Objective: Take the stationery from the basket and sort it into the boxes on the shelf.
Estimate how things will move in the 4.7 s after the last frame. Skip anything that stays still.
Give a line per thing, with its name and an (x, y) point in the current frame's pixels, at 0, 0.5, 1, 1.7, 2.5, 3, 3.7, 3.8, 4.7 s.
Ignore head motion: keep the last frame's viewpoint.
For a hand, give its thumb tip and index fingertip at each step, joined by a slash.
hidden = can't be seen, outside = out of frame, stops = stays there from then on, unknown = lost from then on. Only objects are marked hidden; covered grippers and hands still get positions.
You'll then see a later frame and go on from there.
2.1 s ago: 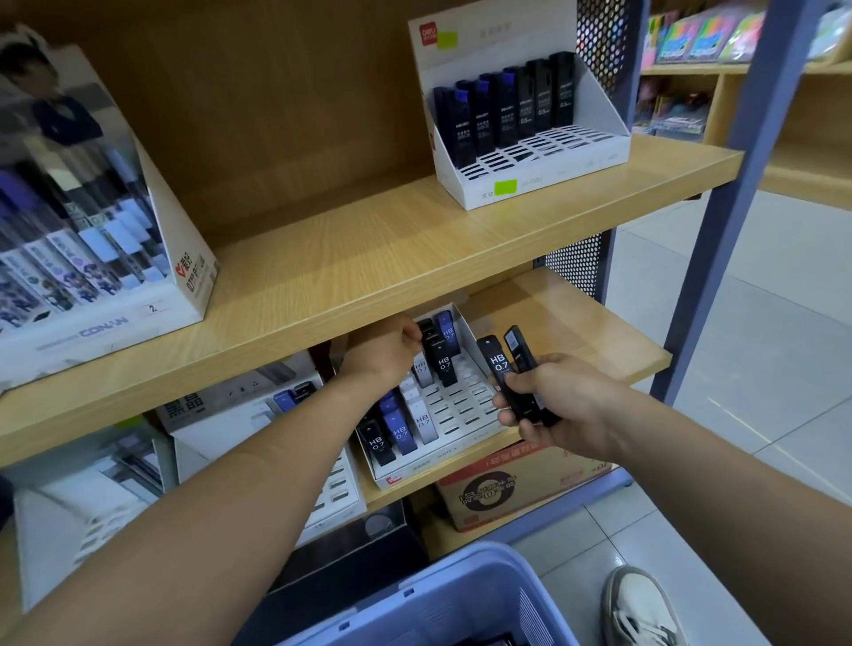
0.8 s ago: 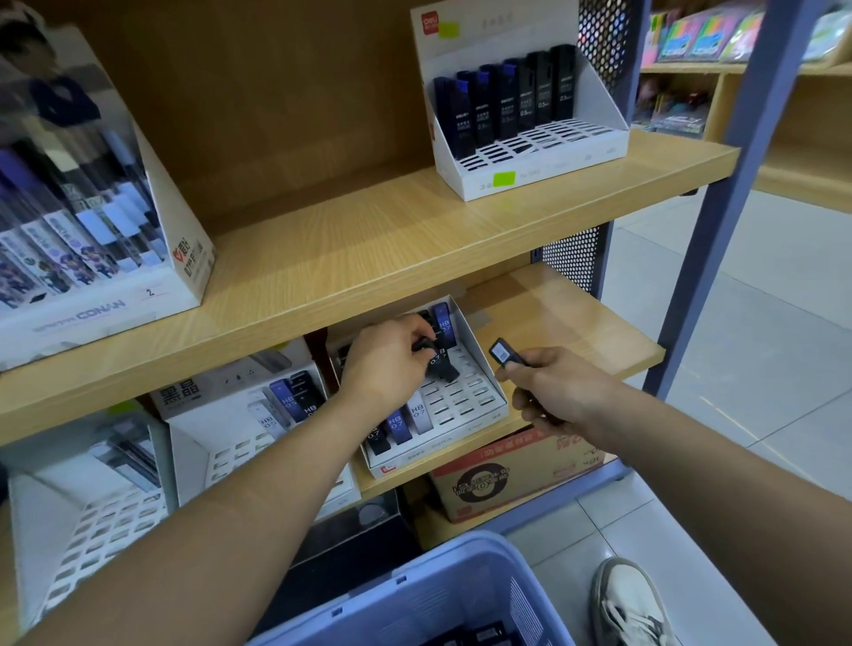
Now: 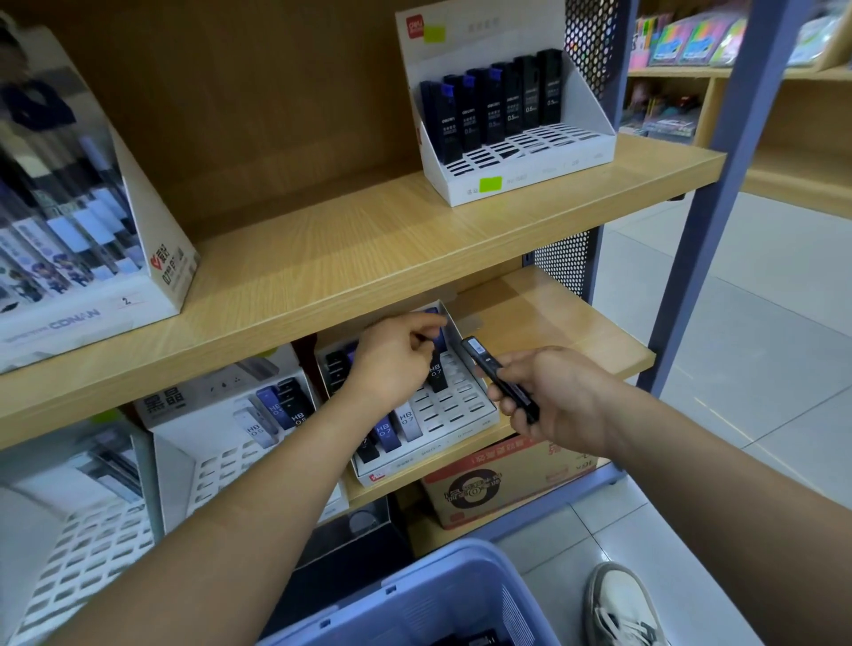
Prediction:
black HB 0.5 lead case: (501, 378) (472, 378) (398, 359) (262, 443) (302, 427) stops
left hand: (425, 342)/(447, 326) (445, 352)/(444, 345) (380, 327)/(383, 325) (234, 436)/(241, 427) (283, 412)/(288, 404) (228, 560)/(276, 566) outside outside outside
right hand: (497, 379)/(470, 375) (470, 365)/(451, 382) (491, 423)/(478, 384) (334, 494)/(304, 475) (337, 521)/(324, 504) (377, 546)/(351, 532) outside outside outside

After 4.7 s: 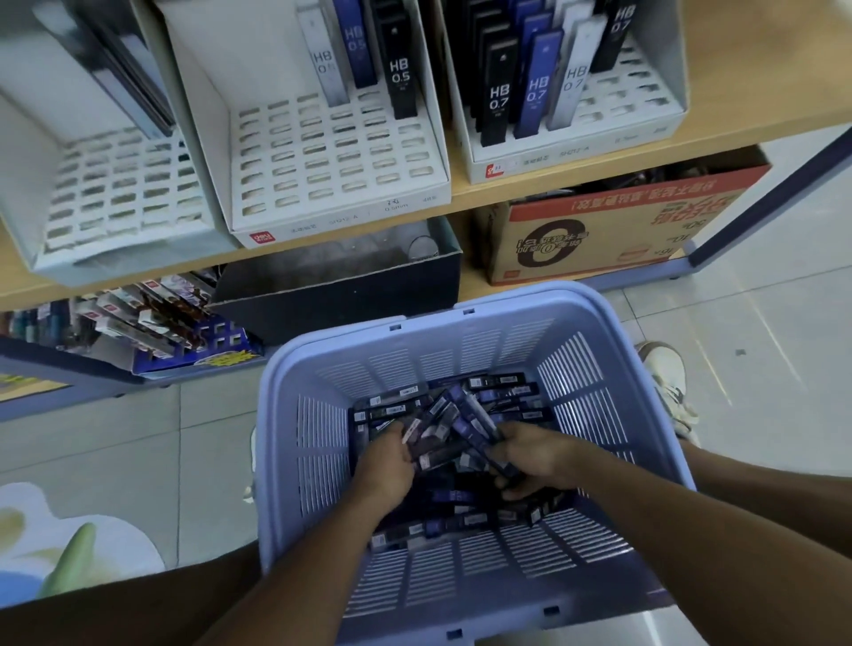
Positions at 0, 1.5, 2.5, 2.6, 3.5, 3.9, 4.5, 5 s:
clear gray lead case: hidden (376, 190) (38, 93) (23, 86) (20, 73) (44, 83) (76, 89) (76, 84)
blue HB 0.7 lead case: hidden (562, 101) (204, 150) (202, 156) (200, 195) (200, 188) (194, 174) (155, 163)
blue HB 0.5 lead case: hidden (545, 24) hidden hidden hidden hidden hidden (224, 177)
white HB 0.5 lead case: hidden (628, 28) hidden hidden hidden hidden hidden (205, 78)
left hand: (401, 452)/(414, 441) (321, 230)/(344, 150) outside outside outside outside outside (101, 85)/(134, 70)
right hand: (488, 451)/(480, 452) (466, 171)/(495, 186) (205, 189)/(198, 195) (206, 195)/(202, 203) (205, 204)/(202, 198) (202, 197)/(206, 191) (202, 195)/(201, 193) (133, 149)/(114, 177)

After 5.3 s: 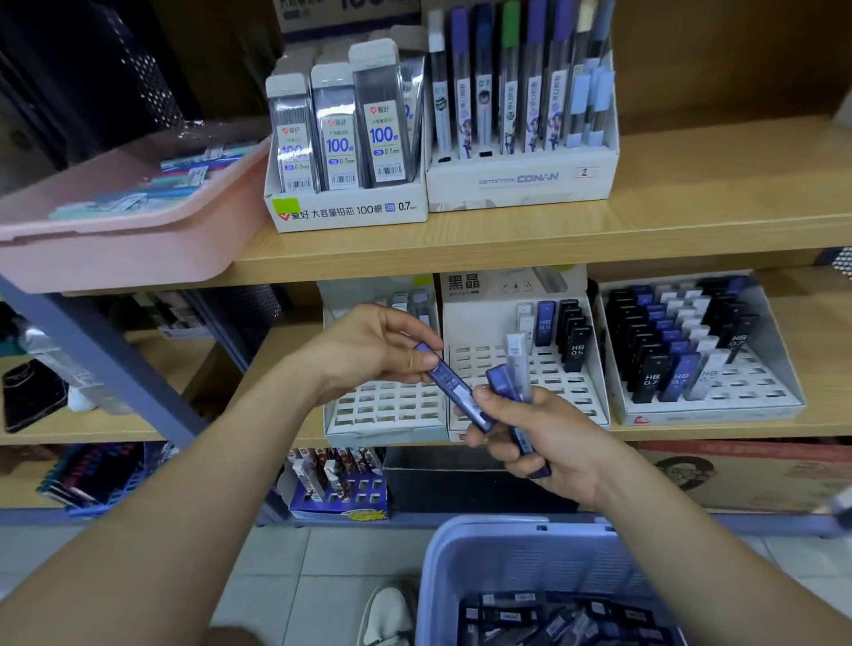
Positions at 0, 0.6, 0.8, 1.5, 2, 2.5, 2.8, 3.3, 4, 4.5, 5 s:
blue HB 0.7 lead case: (453, 386) (608, 403) (616, 386) (733, 303) (705, 322) (755, 297) (745, 301) (745, 303) hidden hidden (745, 302)
blue HB 0.5 lead case: (516, 418) (683, 417) (742, 445) outside outside outside outside outside outside (795, 302) (833, 341)
white HB 0.5 lead case: (519, 368) (680, 368) (698, 392) outside outside outside outside outside outside outside outside
left hand: (438, 366)/(442, 353) (596, 371)/(596, 368) (604, 368)/(609, 356) (729, 278)/(733, 283) (718, 297)/(714, 287) (769, 265)/(716, 275) (761, 287)/(756, 278) (759, 277)/(760, 282) outside (774, 264)/(757, 274) (791, 293)/(806, 286)
right hand: (473, 396)/(459, 412) (630, 416)/(625, 429) (693, 441)/(687, 438) outside outside outside outside outside/(849, 365) outside/(825, 363) outside outside/(830, 332)

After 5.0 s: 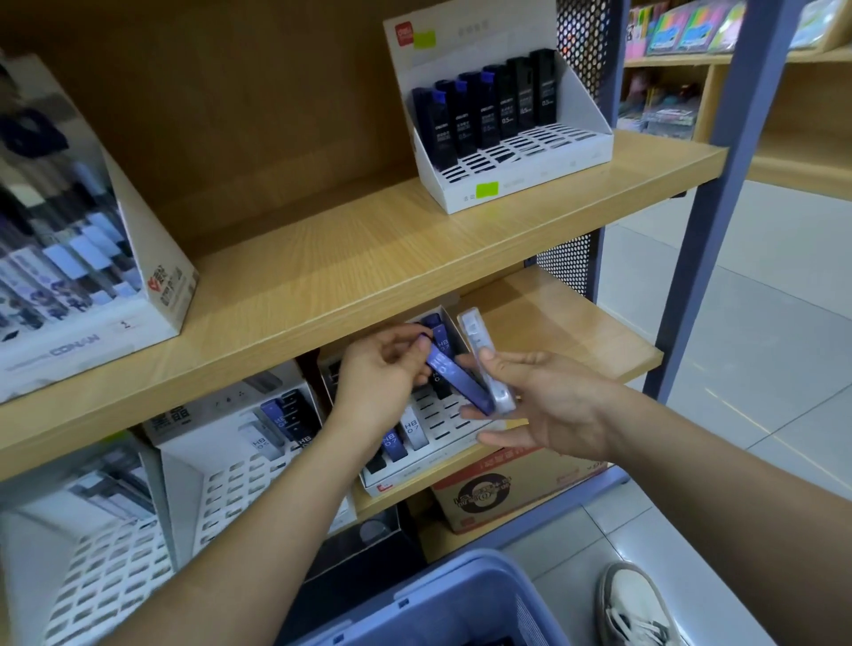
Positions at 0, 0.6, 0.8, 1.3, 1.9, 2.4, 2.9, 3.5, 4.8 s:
blue HB 0.5 lead case: (458, 377) (375, 485) (358, 528) (309, 512) (262, 508) (332, 487) (344, 483) (325, 470) (275, 436)
white HB 0.5 lead case: (486, 360) (356, 472) (319, 510) (288, 492) (280, 492) (219, 489) (248, 457) (258, 454) (245, 466)
left hand: (423, 342)/(428, 334) (333, 456)/(336, 447) (297, 499)/(305, 487) (238, 493)/(258, 464) (241, 451)/(256, 481) (176, 469)/(184, 467) (220, 446)/(230, 435) (244, 433)/(250, 427) (257, 426)/(267, 413)
right hand: (472, 355)/(454, 369) (341, 487)/(348, 499) (311, 518)/(312, 528) (283, 505)/(263, 515) (264, 479)/(257, 524) (341, 492)/(334, 506) (339, 489)/(328, 496) (326, 488)/(307, 480) (334, 532)/(320, 502)

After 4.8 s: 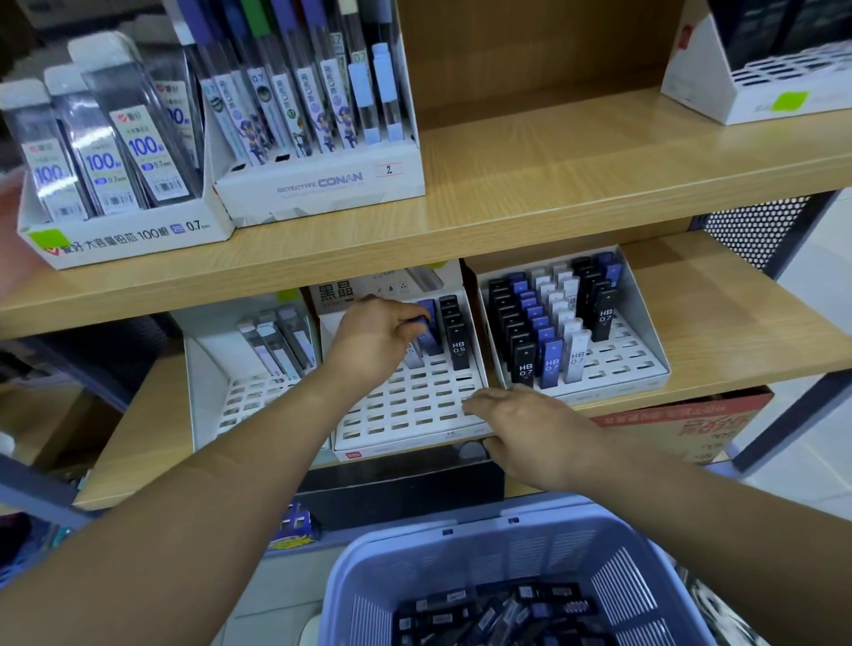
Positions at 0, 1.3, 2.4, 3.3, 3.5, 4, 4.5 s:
clear gray lead case: hidden hidden hidden (532, 621) (539, 584) (457, 450) (488, 419)
bunch of blue lead cases: hidden hidden hidden (553, 599) (575, 563) (518, 639) outside
left hand: (418, 320)/(423, 310) (450, 637)/(458, 642) outside (475, 552)/(490, 566) (532, 602)/(519, 604) (460, 488)/(476, 500) (459, 467)/(465, 463)
right hand: (482, 436)/(463, 407) (589, 645)/outside outside (510, 566)/(506, 599) (533, 505)/(514, 539) (447, 590)/(446, 603) (477, 643)/(478, 617)

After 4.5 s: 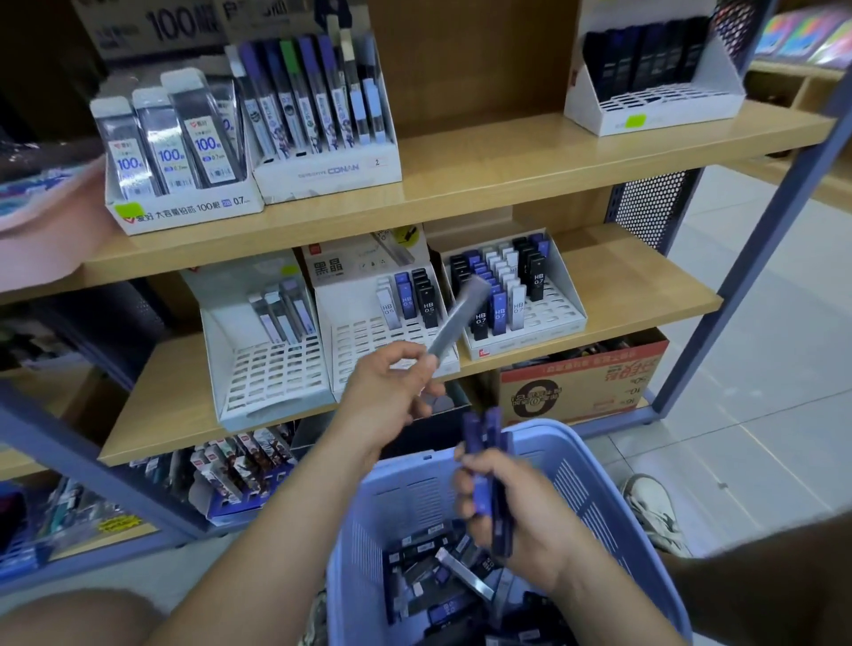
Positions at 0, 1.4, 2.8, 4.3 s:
clear gray lead case: (453, 326) (245, 324) (262, 323) (266, 325)
bunch of blue lead cases: (489, 480) (343, 361) (324, 371) (435, 322)
left hand: (434, 360)/(438, 358) (220, 312)/(221, 307) (243, 300)/(256, 292) (390, 364)/(402, 304)
right hand: (452, 464)/(452, 457) (322, 369)/(324, 384) (312, 380)/(332, 394) (385, 316)/(395, 333)

